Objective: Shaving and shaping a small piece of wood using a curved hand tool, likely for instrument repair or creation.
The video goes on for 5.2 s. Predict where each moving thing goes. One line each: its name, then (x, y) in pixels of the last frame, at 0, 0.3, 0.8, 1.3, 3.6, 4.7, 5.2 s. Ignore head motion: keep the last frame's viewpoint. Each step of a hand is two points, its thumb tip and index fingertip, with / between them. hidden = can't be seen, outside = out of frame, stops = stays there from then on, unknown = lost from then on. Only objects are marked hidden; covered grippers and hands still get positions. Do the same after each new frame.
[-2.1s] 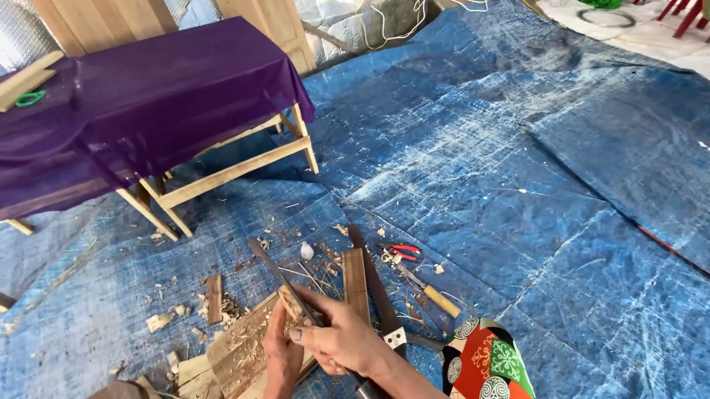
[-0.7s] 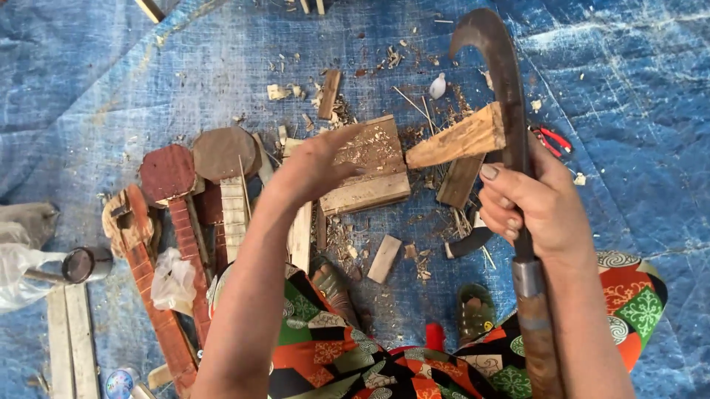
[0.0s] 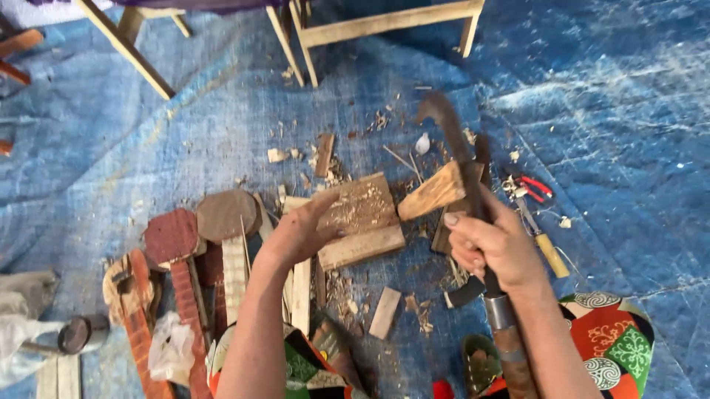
long rough piece of wood: (433, 192) (432, 187) (430, 186) (439, 177) hidden hidden hidden
left hand: (338, 233)/(334, 195) (335, 227)/(333, 187) (339, 225)/(331, 186) (340, 224)/(329, 186) (262, 282)/(263, 286) (283, 237)/(273, 245) (295, 236)/(280, 243)
right hand: (450, 215)/(452, 200) (448, 226)/(449, 206) (437, 211)/(437, 191) (455, 208)/(450, 180) unknown

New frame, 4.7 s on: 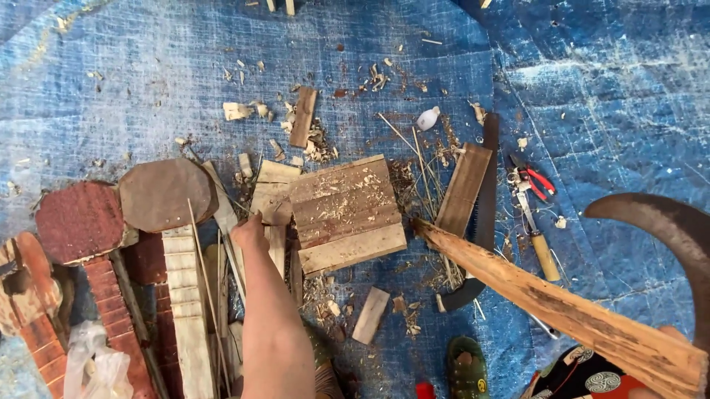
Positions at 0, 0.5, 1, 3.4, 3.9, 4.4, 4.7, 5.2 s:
curved billhook knife: hidden hidden (667, 216) hidden hidden (686, 140) (666, 258) (626, 307)
long rough piece of wood: hidden hidden (582, 307) hidden hidden (601, 323) (547, 317) (564, 335)
small flat pale board: (275, 191) (274, 196) (252, 189) (399, 281) (379, 248) (396, 240) stops
thin wooden stick: hidden hidden (202, 131) (333, 227) (333, 227) (333, 227) (329, 232) (338, 295)
left hand: (255, 214)/(242, 223) (272, 216)/(253, 224) (205, 182)/(198, 185) (385, 291)/(367, 287) (350, 248)/(344, 244) (371, 246)/(348, 232) (358, 229)/(358, 233) (382, 275)/(358, 241)

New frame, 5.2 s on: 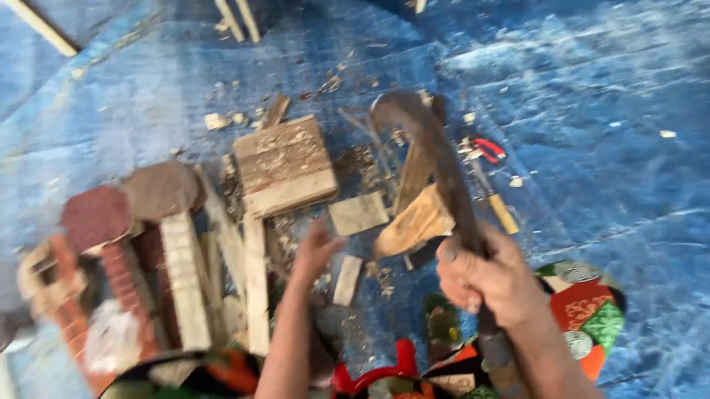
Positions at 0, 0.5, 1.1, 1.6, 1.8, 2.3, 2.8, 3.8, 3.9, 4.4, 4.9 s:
curved billhook knife: (453, 194) (462, 244) (417, 242) (411, 237) (414, 241) (417, 249) (424, 241) (402, 259) (403, 249) (374, 262) (375, 266)
long rough piece of wood: (416, 223) (416, 236) (381, 226) (378, 236) (381, 235) (379, 239) (385, 234) (372, 252) (372, 239) (360, 267) (351, 281)
thin wooden stick: (282, 245) (259, 298) stops
left hand: (340, 248)/(319, 223) (401, 270)/(388, 226) (376, 249)/(364, 211) (366, 251)/(355, 219) (367, 253)/(356, 220) (355, 256)/(351, 226) (364, 249)/(356, 219) (355, 253)/(349, 221) (353, 251)/(347, 222) (349, 268)/(342, 252) (340, 276)/(331, 263)
right hand: (445, 250)/(454, 265) (446, 284)/(454, 298) (400, 273)/(401, 270) (400, 297)/(401, 281) (404, 292)/(406, 282) (404, 299)/(412, 287) (412, 306)/(410, 286) (390, 320)/(375, 266) (391, 312)/(378, 260) (373, 326)/(355, 269) (382, 325)/(375, 314)

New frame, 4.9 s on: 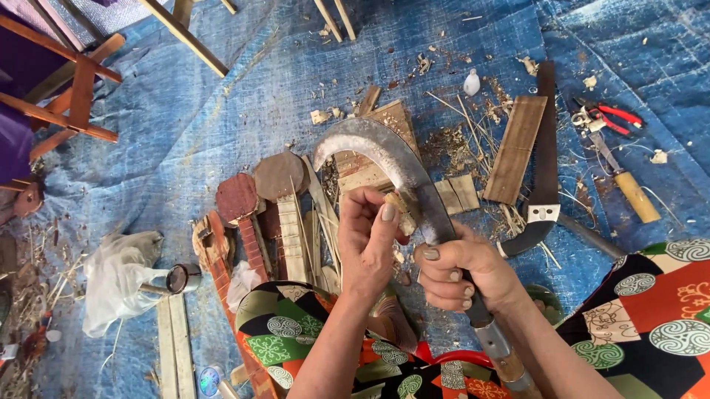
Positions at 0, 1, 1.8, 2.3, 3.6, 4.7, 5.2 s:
curved billhook knife: (419, 194) (299, 182) (422, 187) (436, 191) (425, 199) (477, 223) (402, 217)
long rough piece of wood: (401, 213) hidden (402, 205) (411, 204) (427, 199) (388, 203) (399, 203)
left hand: (389, 206)/(383, 198) (356, 201)/(348, 189) (411, 206)/(395, 199) (418, 208)/(401, 201) (428, 215)/(416, 201) (342, 209)/(337, 200) (368, 214)/(357, 205)
right hand: (428, 250)/(419, 236) (394, 253)/(393, 257) (438, 255)/(435, 249) (448, 255)/(448, 245) (449, 265)/(443, 191) (474, 286)/(467, 237) (425, 289)/(408, 221)

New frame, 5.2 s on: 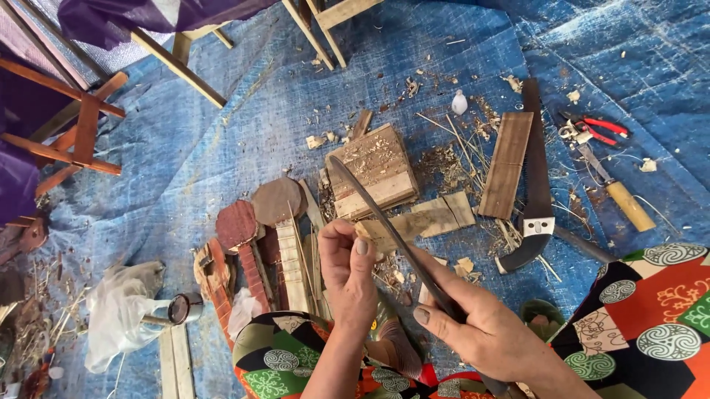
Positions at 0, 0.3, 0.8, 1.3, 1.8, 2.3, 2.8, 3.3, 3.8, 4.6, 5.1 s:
curved billhook knife: (397, 242) (388, 240) (462, 224) (403, 242) (405, 241) (431, 231) (512, 239) (427, 242) (395, 261) (394, 242) (397, 243)
long rough piece of wood: (394, 228) (399, 229) (400, 229) (387, 239) (395, 248) (395, 237) (380, 171) (405, 210) (398, 220) (410, 217) (413, 216)
left hand: (365, 240)/(354, 231) (371, 240)/(361, 230) (364, 242)/(356, 229) (384, 251)/(373, 236) (418, 287)/(384, 218) (415, 226)/(414, 215) (413, 166)/(412, 160) (343, 190)/(344, 153) (330, 231)/(337, 226) (353, 220)/(360, 215) (357, 222)/(364, 218)
right hand: (422, 313)/(403, 245) (423, 303)/(399, 248) (500, 280)/(437, 235) (417, 306)/(391, 232) (421, 309)/(399, 232) (441, 307)/(422, 236) (537, 306)/(504, 264) (447, 309)/(445, 299) (419, 326)/(421, 318) (423, 323)/(430, 314) (436, 328)/(432, 315)

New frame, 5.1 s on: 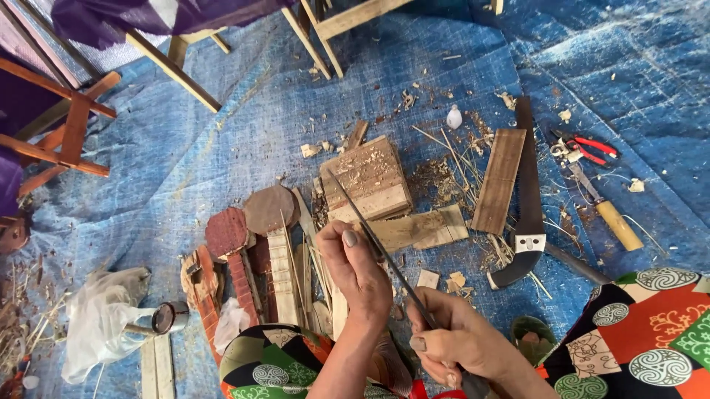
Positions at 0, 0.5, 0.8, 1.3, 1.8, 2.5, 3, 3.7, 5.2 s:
curved billhook knife: (386, 257) (392, 253) (396, 242) (393, 244) (394, 243) (418, 233) (420, 227) (389, 249) (399, 237)
right hand: (424, 344)/(421, 330) (425, 343)/(427, 330) (432, 354)/(440, 338) (430, 347)/(433, 331) (431, 342)/(435, 329) (454, 365)/(462, 344) (464, 366)/(465, 340) (423, 339)/(431, 321) (434, 330)/(433, 315)

